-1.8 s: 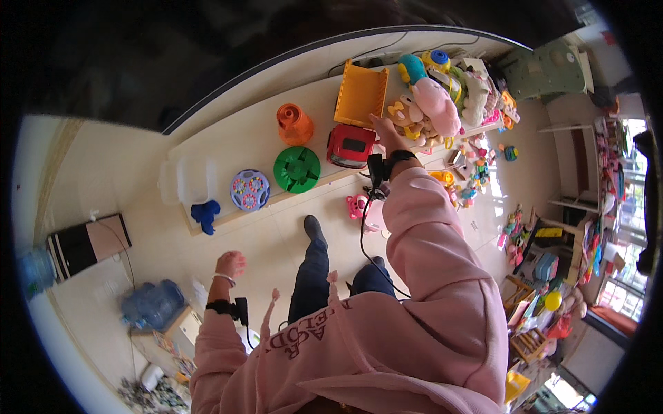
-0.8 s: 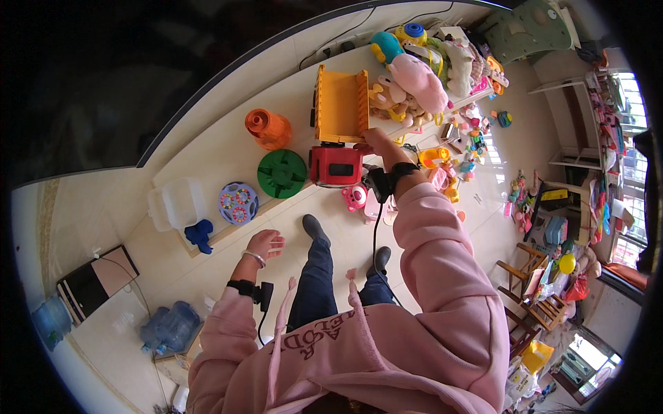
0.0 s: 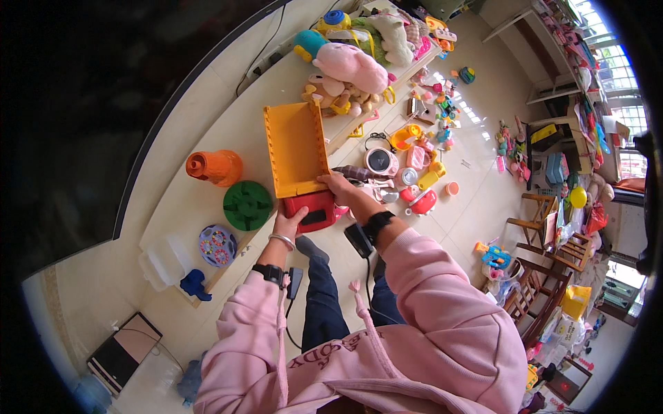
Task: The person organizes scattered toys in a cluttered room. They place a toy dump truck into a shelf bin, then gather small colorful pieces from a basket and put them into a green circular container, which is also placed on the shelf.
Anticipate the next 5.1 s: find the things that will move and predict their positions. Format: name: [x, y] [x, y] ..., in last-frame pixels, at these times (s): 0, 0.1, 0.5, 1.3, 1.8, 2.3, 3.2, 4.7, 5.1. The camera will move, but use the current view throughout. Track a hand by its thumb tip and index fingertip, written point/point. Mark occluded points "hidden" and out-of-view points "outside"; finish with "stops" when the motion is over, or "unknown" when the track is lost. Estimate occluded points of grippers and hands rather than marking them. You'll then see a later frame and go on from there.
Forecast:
red and yellow toy dump truck: [300, 166] [315, 175] [416, 230] [536, 300] [550, 292] [583, 264] [601, 173] [535, 43] [537, 64]
left hand: [307, 208]/[289, 195] [320, 224]/[302, 209] [393, 293]/[369, 267] [504, 320]/[486, 294] [535, 293]/[524, 281] [575, 261]/[566, 259] [592, 169]/[586, 173] [543, 52]/[538, 57] [552, 77]/[544, 76]
right hand: [317, 178]/[313, 171] [332, 193]/[327, 182] [422, 257]/[410, 244] [519, 310]/[511, 302] [530, 302]/[524, 293] [568, 274]/[564, 267] [592, 211]/[588, 207] [550, 27]/[547, 27] outside

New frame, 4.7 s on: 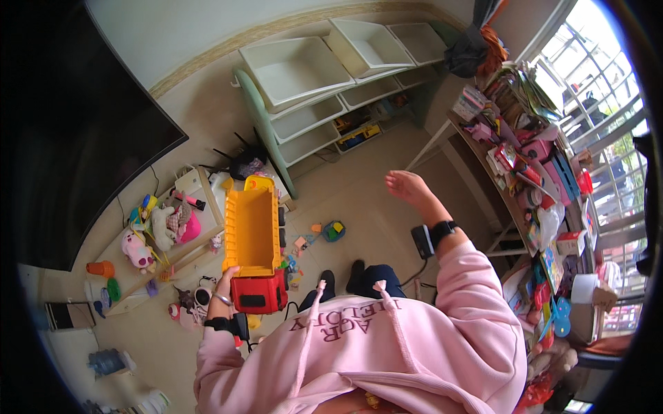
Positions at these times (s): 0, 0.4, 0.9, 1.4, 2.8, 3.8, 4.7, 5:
red and yellow toy dump truck: [255, 243] [252, 275] [293, 293] [266, 279] [364, 163] [348, 179] [345, 180] [337, 175]
large white plastic bin: [295, 69] [295, 69] [296, 64] [302, 98] [359, 172] [351, 184] [345, 184] [345, 184]
left hand: [236, 267]/[249, 268] [249, 303]/[254, 295] [299, 320]/[311, 311] [264, 306]/[273, 298] [349, 177]/[348, 181] [335, 214]/[332, 211] [331, 200]/[319, 192] [325, 197]/[312, 191]
right hand: [395, 171]/[390, 172] [335, 89]/[331, 98] [325, 80]/[320, 82] [356, 93]/[350, 96] [393, 174]/[389, 179] [368, 193]/[367, 196] [364, 163]/[364, 164] [354, 158]/[354, 158]

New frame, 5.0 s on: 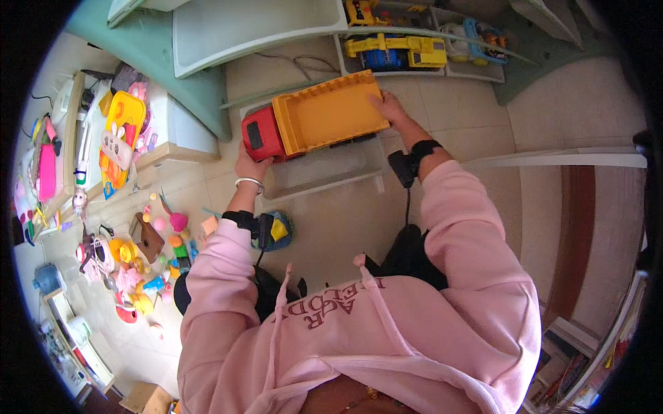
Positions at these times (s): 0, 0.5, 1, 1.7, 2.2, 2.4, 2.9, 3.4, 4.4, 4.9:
red and yellow toy dump truck: [314, 118] [310, 117] [302, 103] [293, 83] [291, 87] [289, 89] [285, 80] [293, 91] [287, 111] [286, 89]
large white plastic bin: [314, 150] [308, 145] [300, 132] [286, 121] [285, 120] [286, 126] [279, 113] [283, 120] [286, 142] [277, 131]
shallow white plastic bin: [259, 29] [259, 29] [259, 29] [259, 29] [259, 29] [259, 29] [259, 29] [259, 29] [248, 18] [237, 3]
left hand: [271, 157]/[248, 139] [261, 160]/[248, 165] [240, 161]/[240, 156] [209, 125]/[212, 122] [223, 156]/[220, 137] [218, 152]/[217, 138] [205, 123]/[206, 125] [238, 150]/[234, 146] [284, 175]/[286, 175] [278, 158]/[280, 159]
right hand: [368, 94]/[369, 95] [371, 94]/[365, 99] [376, 94]/[366, 101] [373, 59]/[368, 84] [372, 76]/[362, 80] [367, 70]/[358, 77] [361, 44]/[353, 61] [368, 59]/[365, 70] [333, 6]/[343, 7] outside

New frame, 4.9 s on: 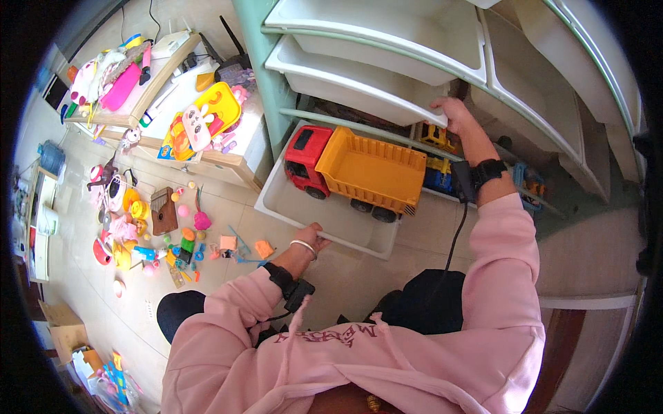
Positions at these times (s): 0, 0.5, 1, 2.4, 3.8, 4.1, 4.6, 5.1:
red and yellow toy dump truck: [354, 171] [349, 166] [349, 165] [357, 131] [356, 143] [357, 144] [357, 144] [352, 139]
large white plastic bin: [334, 202] [329, 201] [327, 196] [340, 158] [349, 161] [350, 160] [347, 153] [347, 153]
shallow white plastic bin: [357, 81] [364, 86] [360, 92] [378, 96] [361, 101] stops
left hand: [320, 223]/[321, 224] [314, 220]/[314, 220] [314, 214]/[315, 216] [333, 168]/[333, 170] [303, 154]/[306, 160] [307, 157]/[309, 164] [304, 143]/[307, 150] [325, 141]/[315, 134]
right hand: [432, 102]/[430, 105] [438, 100]/[436, 103] [431, 103]/[429, 105] [459, 101]/[459, 104] [430, 101]/[442, 112] [402, 184]/[402, 193] [370, 162]/[365, 168] [406, 146]/[393, 143]

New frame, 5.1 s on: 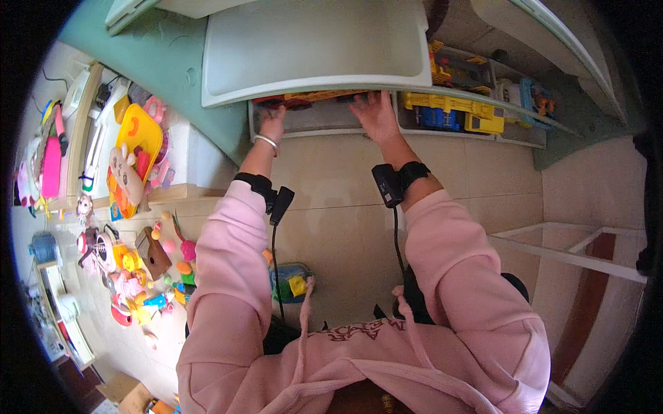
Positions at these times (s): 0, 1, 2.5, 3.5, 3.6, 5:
red and yellow toy dump truck: [316, 98] [308, 85] [312, 90] stops
left hand: [284, 110]/[271, 104] [317, 166]/[309, 134] [160, 249]/[166, 239] [127, 213]/[133, 205] [127, 212]/[133, 202] [127, 313]/[100, 274]
right hand: [389, 87]/[370, 86] [316, 83]/[313, 77] [278, 159]/[277, 160] [131, 138]/[145, 132] [134, 138]/[147, 131] [156, 322]/[127, 292]

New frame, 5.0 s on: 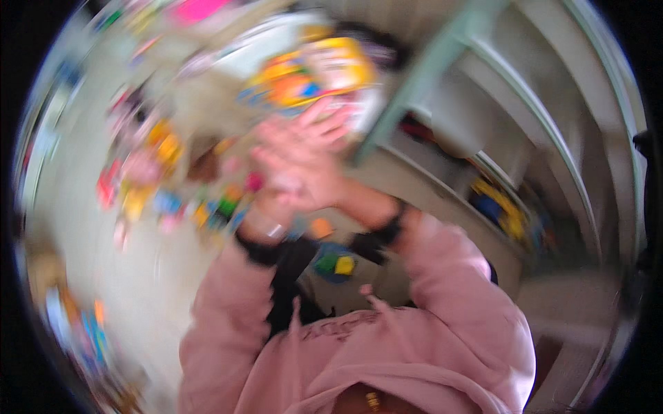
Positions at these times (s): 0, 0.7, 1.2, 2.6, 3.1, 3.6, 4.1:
deep white plastic bin: hidden hidden hidden hidden [644, 170] [635, 206] [621, 239]
left hand: [272, 172]/[278, 117] [389, 205]/[404, 180] [395, 209]/[407, 194] [346, 137]/[347, 135] [343, 139]/[343, 139] [352, 140]/[353, 139] [348, 136]/[349, 134]
right hand: [279, 205]/[266, 156] [393, 171]/[387, 172] [477, 188]/[493, 188] [521, 133]/[505, 131] unknown

